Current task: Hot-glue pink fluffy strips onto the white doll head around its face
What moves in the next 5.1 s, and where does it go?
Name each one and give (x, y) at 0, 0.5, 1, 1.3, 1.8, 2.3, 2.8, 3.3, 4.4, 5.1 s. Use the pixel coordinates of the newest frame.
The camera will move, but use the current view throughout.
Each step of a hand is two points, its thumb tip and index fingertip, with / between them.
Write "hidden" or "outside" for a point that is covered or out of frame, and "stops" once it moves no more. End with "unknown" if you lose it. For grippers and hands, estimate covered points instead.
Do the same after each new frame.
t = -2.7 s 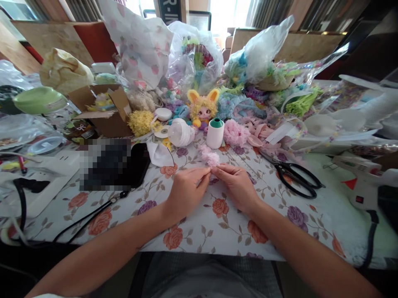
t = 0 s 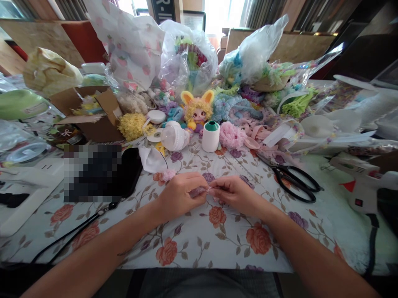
pink fluffy strip: (169, 175) (168, 175) (167, 175) (194, 159) (198, 162) (200, 163) (199, 163) (199, 163) (197, 162) (202, 168)
left hand: (206, 190)/(208, 193) (204, 190)/(207, 190) (202, 188)/(205, 189) (192, 164)/(188, 164) (196, 167)/(193, 168) (196, 168)/(193, 169) (198, 169)/(194, 170) (198, 168)/(193, 169) (195, 166)/(192, 168) (198, 173)/(196, 174)
right hand: (209, 190)/(208, 198) (212, 188)/(212, 201) (212, 186)/(209, 190) (257, 161)/(257, 163) (250, 171)/(246, 174) (251, 165)/(252, 169) (288, 141)/(289, 137) (295, 139)/(300, 133) (231, 180)/(221, 183) (215, 184)/(215, 190)

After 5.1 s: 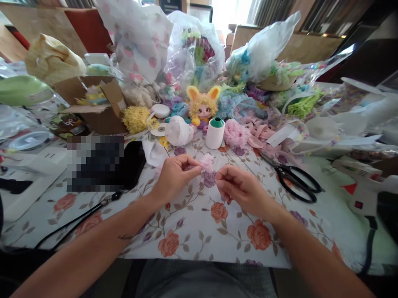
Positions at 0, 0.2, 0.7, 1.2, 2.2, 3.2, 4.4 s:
pink fluffy strip: (206, 164) (211, 170) (212, 174) (212, 180) (211, 182) (221, 191) (216, 193)
left hand: (203, 168)/(200, 169) (207, 175)/(207, 175) (212, 178)/(208, 179) (212, 183)/(209, 182) (205, 184)/(206, 187) (212, 191)/(212, 191) (205, 194)/(209, 196)
right hand: (220, 180)/(220, 186) (212, 185)/(212, 192) (213, 178)/(212, 181) (214, 181)/(213, 185) (219, 178)/(211, 182) (220, 175)/(215, 179) (223, 181)/(216, 182)

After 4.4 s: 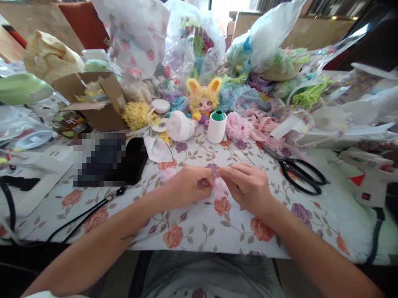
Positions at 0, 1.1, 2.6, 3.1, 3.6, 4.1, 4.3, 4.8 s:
pink fluffy strip: (219, 186) (212, 164) (215, 164) (214, 161) (226, 182) (192, 157) (191, 154) (193, 159)
left hand: (207, 188)/(212, 190) (201, 166)/(203, 167) (206, 168)/(216, 160) (205, 163)/(206, 164) (216, 181)/(218, 180) (198, 153)/(192, 157) (194, 150)/(188, 155) (197, 152)/(194, 155)
right hand: (226, 174)/(218, 175) (217, 186)/(208, 186) (218, 185)/(209, 186) (218, 183)/(209, 183) (223, 166)/(221, 170) (219, 173)/(214, 181) (220, 164)/(219, 172) (217, 196)/(210, 181)

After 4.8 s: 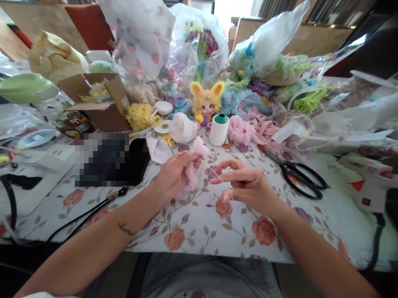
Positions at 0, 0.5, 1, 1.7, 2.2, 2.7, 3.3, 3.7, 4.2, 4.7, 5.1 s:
pink fluffy strip: (195, 161) (199, 161) (211, 170) (214, 170) (208, 158) (187, 146) (175, 143) (169, 140) (189, 148) (199, 159) (198, 161)
left hand: (199, 154)/(197, 157) (205, 156)/(199, 161) (213, 172)/(211, 169) (206, 172)/(208, 173) (204, 162)/(202, 163) (191, 148)/(183, 150) (178, 140)/(172, 145) (172, 137)/(164, 143) (195, 149)/(187, 150) (205, 155)/(200, 159) (206, 155)/(200, 159)
right hand: (220, 199)/(213, 183) (214, 180)/(216, 165) (208, 193)/(216, 162) (210, 186)/(216, 156) (217, 187)/(197, 170) (225, 173)/(220, 158) (262, 148)/(266, 157) (255, 152)/(258, 160) (281, 141)/(283, 143) (210, 183)/(205, 187) (224, 196)/(214, 180)

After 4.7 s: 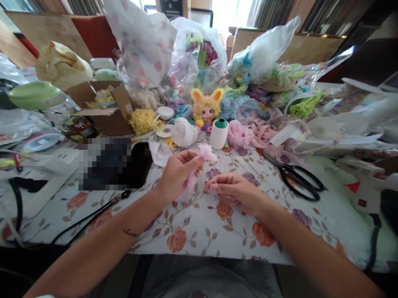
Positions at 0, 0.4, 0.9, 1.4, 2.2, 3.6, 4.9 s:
pink fluffy strip: (200, 161) (199, 164) (208, 173) (202, 175) (178, 155) (202, 164) (212, 178)
left hand: (206, 158)/(201, 162) (207, 158)/(201, 162) (216, 172)/(214, 174) (205, 170)/(204, 172) (183, 145)/(176, 147) (206, 157)/(204, 156) (213, 179)/(215, 179)
right hand: (211, 185)/(206, 189) (224, 196)/(214, 182) (211, 187)/(216, 163) (212, 188)/(207, 163) (256, 151)/(252, 162) (216, 184)/(205, 183) (210, 190)/(213, 157)

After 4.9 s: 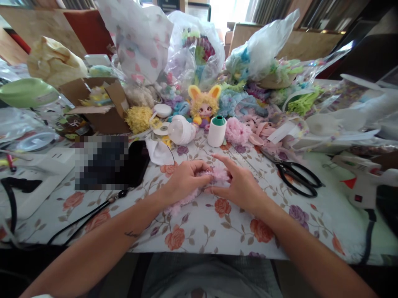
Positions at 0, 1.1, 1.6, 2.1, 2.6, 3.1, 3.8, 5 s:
pink fluffy strip: (210, 176) (177, 156) (168, 151) (180, 159) (199, 173) (197, 188) (206, 186) (207, 184)
black-handled scissors: (292, 174) (292, 174) (292, 174) (292, 174) (292, 174) (292, 174) (292, 174) (261, 209)
left hand: (211, 177)/(214, 177) (179, 141)/(174, 144) (165, 135)/(163, 139) (184, 143)/(180, 144) (204, 158)/(202, 152) (211, 165)/(209, 169) (208, 157)/(210, 160) (202, 154)/(206, 163)
right hand: (209, 188)/(212, 155) (266, 146)/(265, 160) (250, 152)/(260, 163) (269, 151)/(268, 155) (213, 172)/(211, 149) (220, 168)/(217, 175) (228, 161)/(226, 167) (254, 201)/(261, 200)

